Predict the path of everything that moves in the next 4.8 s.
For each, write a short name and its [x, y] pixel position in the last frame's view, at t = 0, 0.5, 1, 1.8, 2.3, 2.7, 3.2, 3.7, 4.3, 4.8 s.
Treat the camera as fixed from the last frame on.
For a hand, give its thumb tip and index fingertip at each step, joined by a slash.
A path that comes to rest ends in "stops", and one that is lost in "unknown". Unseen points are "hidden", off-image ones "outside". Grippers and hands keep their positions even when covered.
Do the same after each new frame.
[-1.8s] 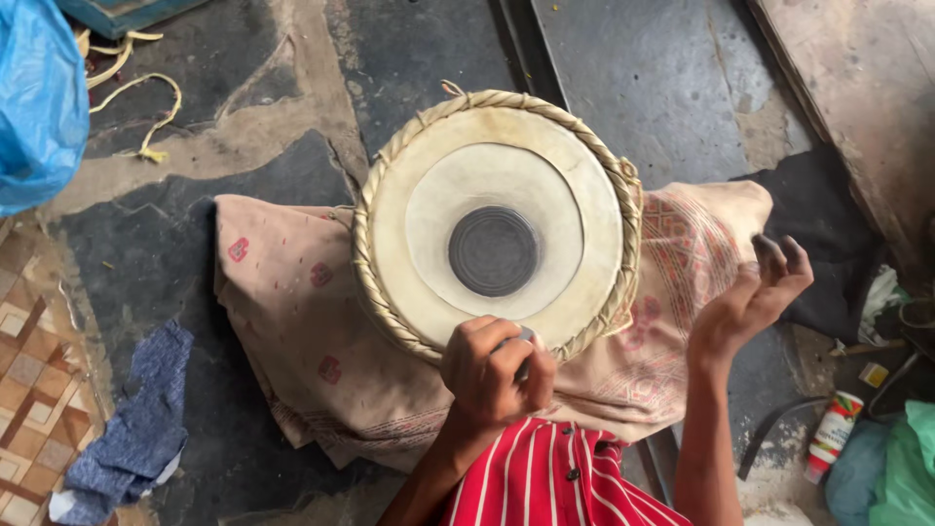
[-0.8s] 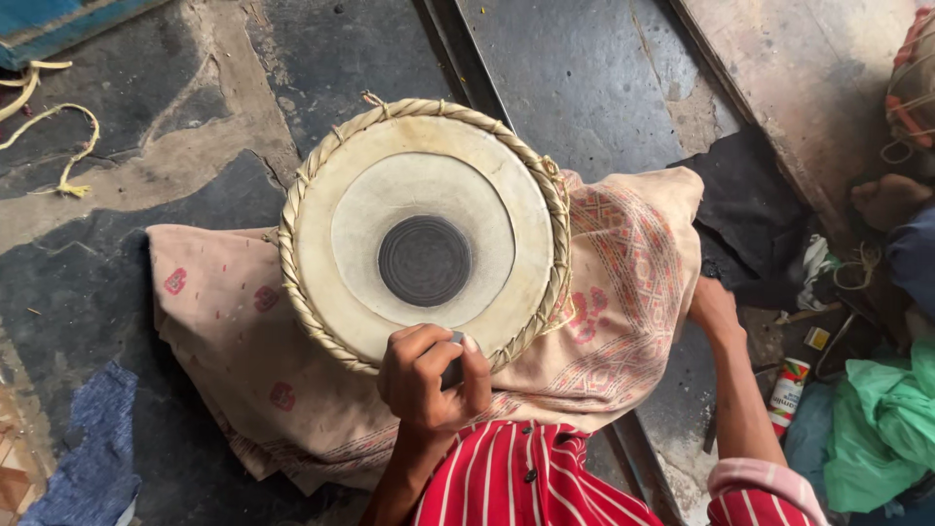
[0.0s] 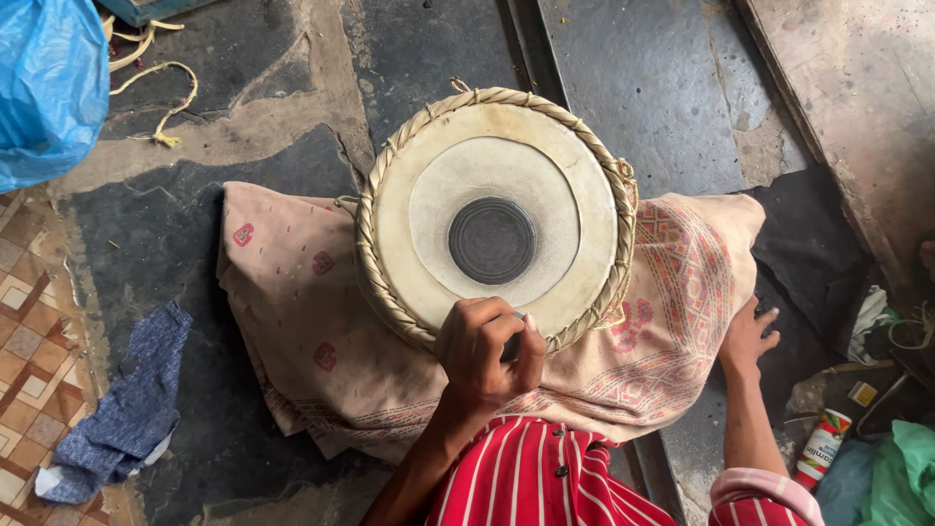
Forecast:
small dark polishing stone: [511, 340] [508, 339] [504, 336] [503, 338] [481, 391] [468, 408] [455, 398] [453, 398] [448, 387] [448, 387]
left hand: [527, 317]/[516, 323] [522, 312]/[513, 318] [516, 310]/[507, 315] [518, 311]/[509, 317] [512, 368]/[495, 372] [484, 401]/[480, 397] [471, 387]/[468, 383] [473, 387]/[469, 383] [449, 411]/[443, 395] [458, 96]/[442, 75]
right hand: [693, 288]/[748, 257] [690, 282]/[734, 251] [696, 283]/[737, 280] [809, 282]/[835, 284] [603, 285]/[602, 256] [616, 295]/[616, 246] [765, 314]/[789, 291] [706, 298]/[734, 282] [576, 302]/[561, 265] [538, 278]/[517, 245]

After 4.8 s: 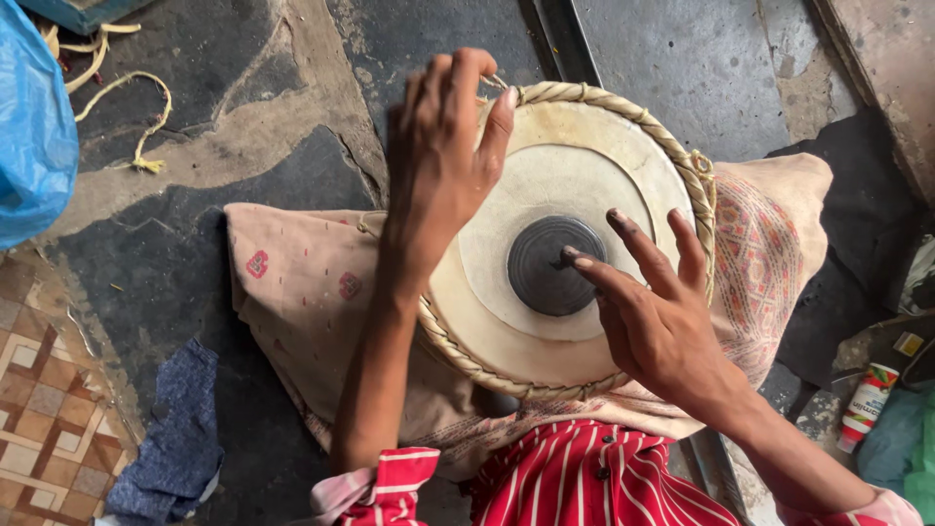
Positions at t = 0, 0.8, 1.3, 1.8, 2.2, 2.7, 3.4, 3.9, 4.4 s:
left hand: [506, 92]/[485, 66] [508, 102]/[481, 76] [510, 108]/[484, 79] [513, 110]/[486, 78] [510, 114]/[488, 82] [508, 112]/[484, 85] [512, 113]/[491, 97] [517, 113]/[494, 98] [521, 114]/[497, 100]
right hand: [609, 292]/[589, 264] [608, 312]/[589, 313] [602, 285]/[592, 290] [610, 273]/[603, 284] [915, 244]/outside [847, 265]/[849, 248] [931, 256]/outside [596, 292]/[569, 252] [594, 287]/[569, 247]

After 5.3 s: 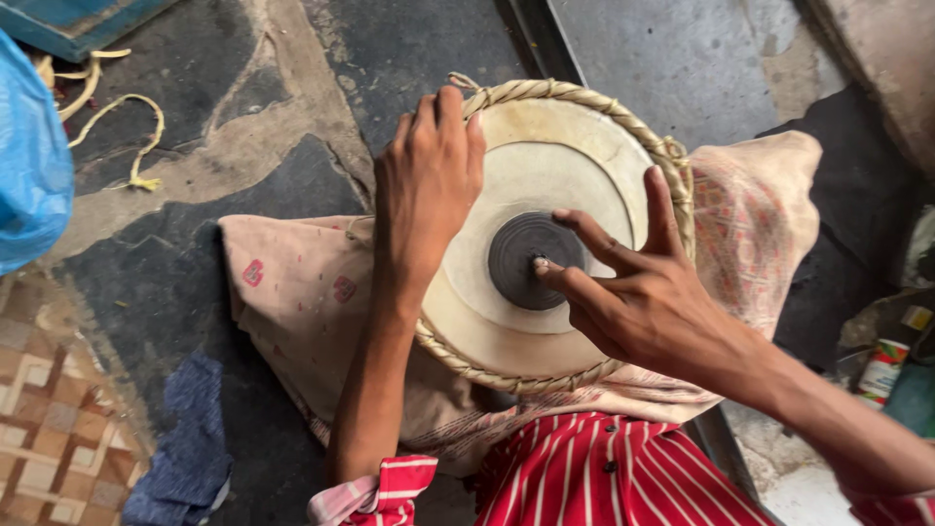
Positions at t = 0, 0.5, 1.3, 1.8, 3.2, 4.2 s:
right hand: [577, 287]/[545, 267] [575, 295]/[545, 248] [577, 301]/[539, 275] [570, 294]/[530, 272] [568, 301]/[549, 278] [579, 306]/[542, 277]

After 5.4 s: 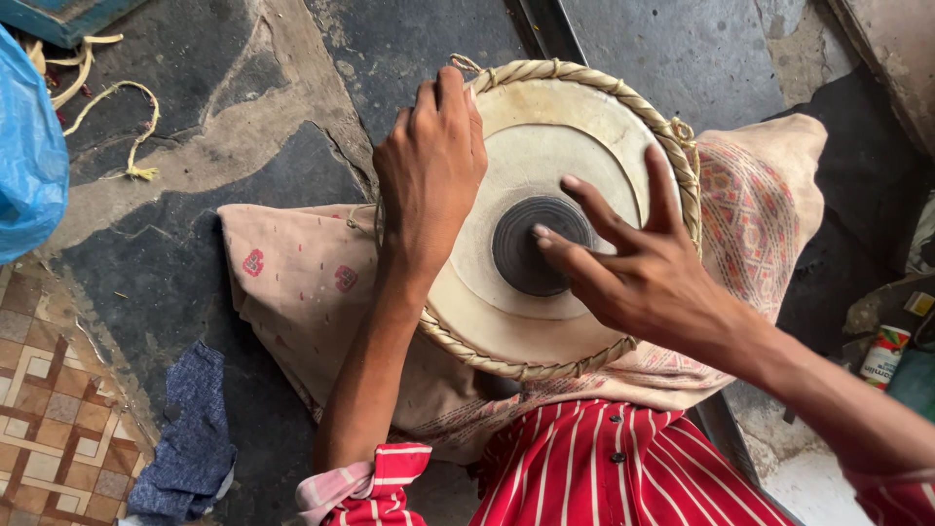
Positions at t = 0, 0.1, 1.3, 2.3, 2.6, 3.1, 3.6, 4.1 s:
right hand: [575, 261]/[540, 235] [578, 276]/[547, 259] [570, 282]/[536, 265] [578, 273]/[552, 254] [562, 280]/[536, 258] [578, 286]/[551, 272] [578, 282]/[555, 264] [559, 270]/[543, 237]

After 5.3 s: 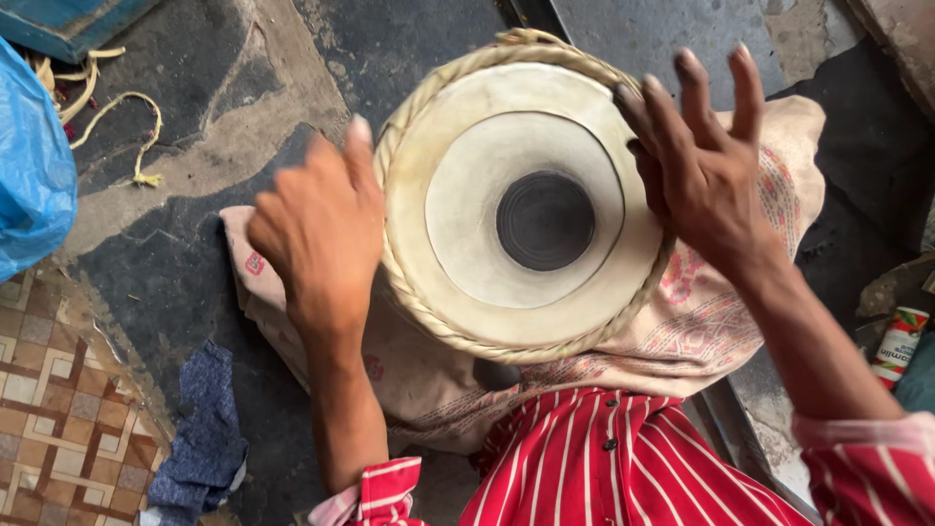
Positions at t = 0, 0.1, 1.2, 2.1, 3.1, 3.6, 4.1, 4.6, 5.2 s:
left hand: [360, 134]/[346, 177] [346, 111]/[331, 143] [463, 76]/[443, 72] [457, 84]/[438, 72] [453, 82]/[436, 67] stops
right hand: [637, 149]/[631, 97] [625, 152]/[614, 99] [568, 269]/[533, 245] [566, 248]/[537, 220] [548, 246]/[522, 210] [542, 265]/[516, 233] [557, 266]/[530, 251] [568, 256]/[535, 229] [553, 241]/[535, 211]

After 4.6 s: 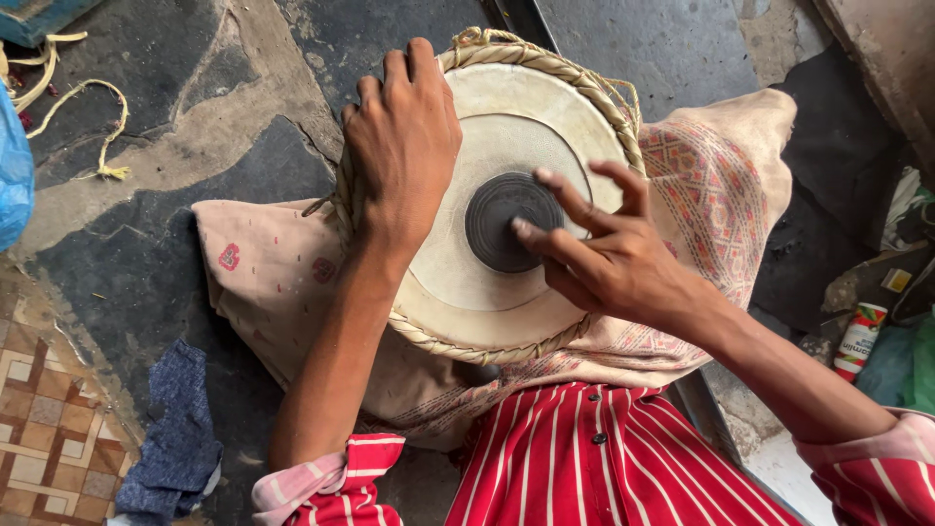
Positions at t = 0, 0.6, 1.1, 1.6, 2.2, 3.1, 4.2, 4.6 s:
left hand: [436, 74]/[415, 55] [437, 74]/[415, 57] [433, 74]/[411, 56] [401, 80]/[383, 75] [408, 63]/[391, 63] [449, 63]/[434, 66] stops
right hand: [549, 252]/[517, 226] [534, 238]/[516, 208] [523, 266]/[502, 238] [593, 196]/[607, 168] [536, 214]/[513, 183] [552, 228]/[529, 190] [549, 244]/[515, 219] [552, 251]/[520, 226]

